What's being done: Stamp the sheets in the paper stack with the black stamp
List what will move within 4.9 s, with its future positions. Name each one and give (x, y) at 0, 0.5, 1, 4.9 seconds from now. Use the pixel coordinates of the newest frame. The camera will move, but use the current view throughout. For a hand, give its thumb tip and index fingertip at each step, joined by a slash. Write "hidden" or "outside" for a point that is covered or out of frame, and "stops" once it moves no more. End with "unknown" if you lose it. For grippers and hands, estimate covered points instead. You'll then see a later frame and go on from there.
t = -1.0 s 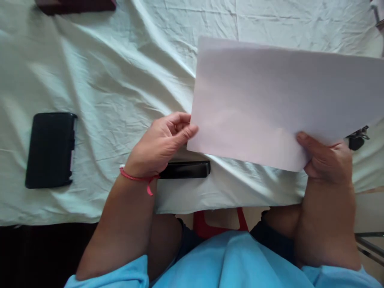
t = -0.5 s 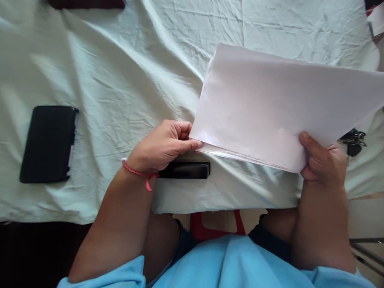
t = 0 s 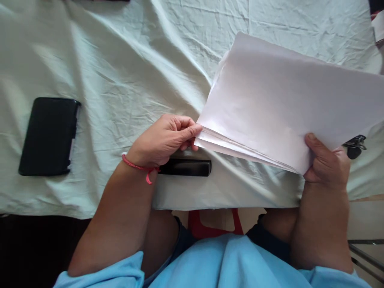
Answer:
stack of white paper sheets: (285, 105) (284, 101) (288, 94) (272, 75)
left hand: (208, 131)/(194, 142) (206, 124)/(194, 130) (214, 125)/(194, 135) (214, 119)/(208, 128)

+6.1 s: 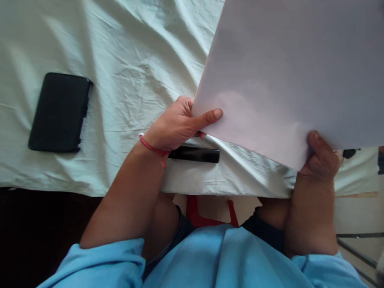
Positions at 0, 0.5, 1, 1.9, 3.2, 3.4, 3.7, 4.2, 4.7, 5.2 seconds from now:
stack of white paper sheets: (294, 70) (290, 77) (289, 101) (291, 130) (286, 124) (291, 112) (293, 100) (293, 101) (297, 97) (297, 93)
left hand: (238, 111)/(217, 123) (234, 131)/(203, 132) (220, 127)/(208, 128) (212, 155)/(213, 146) (213, 155)/(204, 153) (221, 161)/(211, 156) (239, 136)/(227, 133) (218, 118)/(197, 130) (217, 121)/(199, 132) (220, 112)/(202, 121)
right hand: (308, 135)/(321, 129) (307, 133)/(319, 129) (298, 134)/(309, 130) (299, 147)/(308, 142) (294, 142)/(304, 137) (298, 137)/(308, 134) (302, 136)/(313, 132) (302, 133)/(310, 131) (307, 132)/(315, 130) (308, 133)/(317, 128)

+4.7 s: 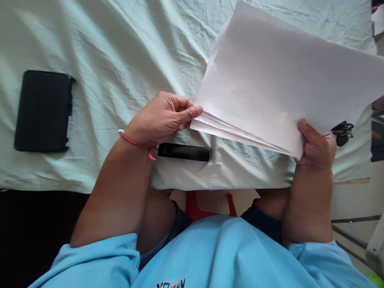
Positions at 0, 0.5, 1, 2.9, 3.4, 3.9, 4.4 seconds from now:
stack of white paper sheets: (285, 84) (285, 81) (284, 79) hidden (259, 85) (268, 113) (271, 60)
left hand: (205, 113)/(188, 126) (207, 103)/(190, 114) (207, 100)/(190, 113) unknown

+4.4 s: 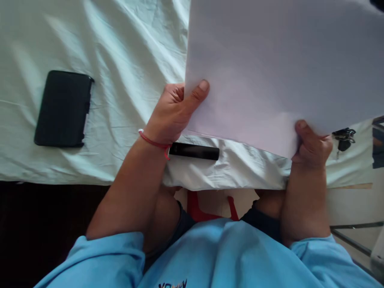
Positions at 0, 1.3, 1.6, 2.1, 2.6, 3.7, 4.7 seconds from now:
stack of white paper sheets: (279, 68) (266, 86) (277, 72) (282, 77) (284, 108) (286, 117) (286, 99)
left hand: (211, 77)/(213, 96) (215, 110)/(205, 94) (220, 105)/(212, 114) (226, 107)/(205, 126) (208, 132)/(205, 133) (212, 143)/(213, 141) (211, 120)/(200, 128)
right hand: (296, 123)/(305, 119) (278, 127)/(295, 120) (285, 124)/(298, 117) (290, 123)/(302, 119) (292, 134)/(308, 129) (291, 137)/(301, 129) (295, 130)/(308, 123)

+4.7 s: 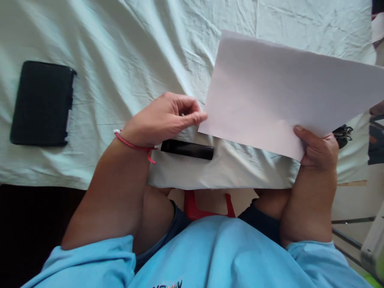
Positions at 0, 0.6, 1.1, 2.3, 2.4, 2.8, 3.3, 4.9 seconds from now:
stack of white paper sheets: (285, 94) (286, 86) (286, 76) (287, 72) (288, 72) (289, 69) (289, 69) (274, 80)
left hand: (205, 117)/(194, 125) (209, 108)/(192, 122) (208, 105)/(190, 117) (213, 97)/(193, 107) (215, 103)/(194, 108) (212, 93)/(193, 111) (214, 95)/(193, 110) unknown
right hand: (293, 128)/(306, 120) (297, 119)/(305, 117) (297, 118)/(305, 116) (299, 119)/(307, 115) (299, 119)/(308, 114) (301, 118)/(309, 113) (303, 118)/(309, 117) (319, 121)/(317, 119)

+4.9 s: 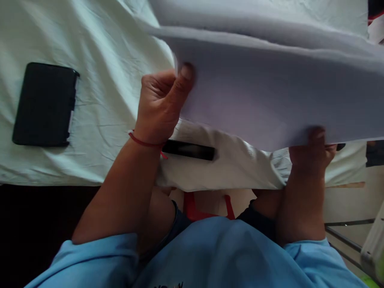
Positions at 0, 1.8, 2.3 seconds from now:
stack of white paper sheets: (273, 84) (281, 70) (269, 75)
right hand: (317, 124)/(315, 122) (287, 130)/(305, 128) unknown

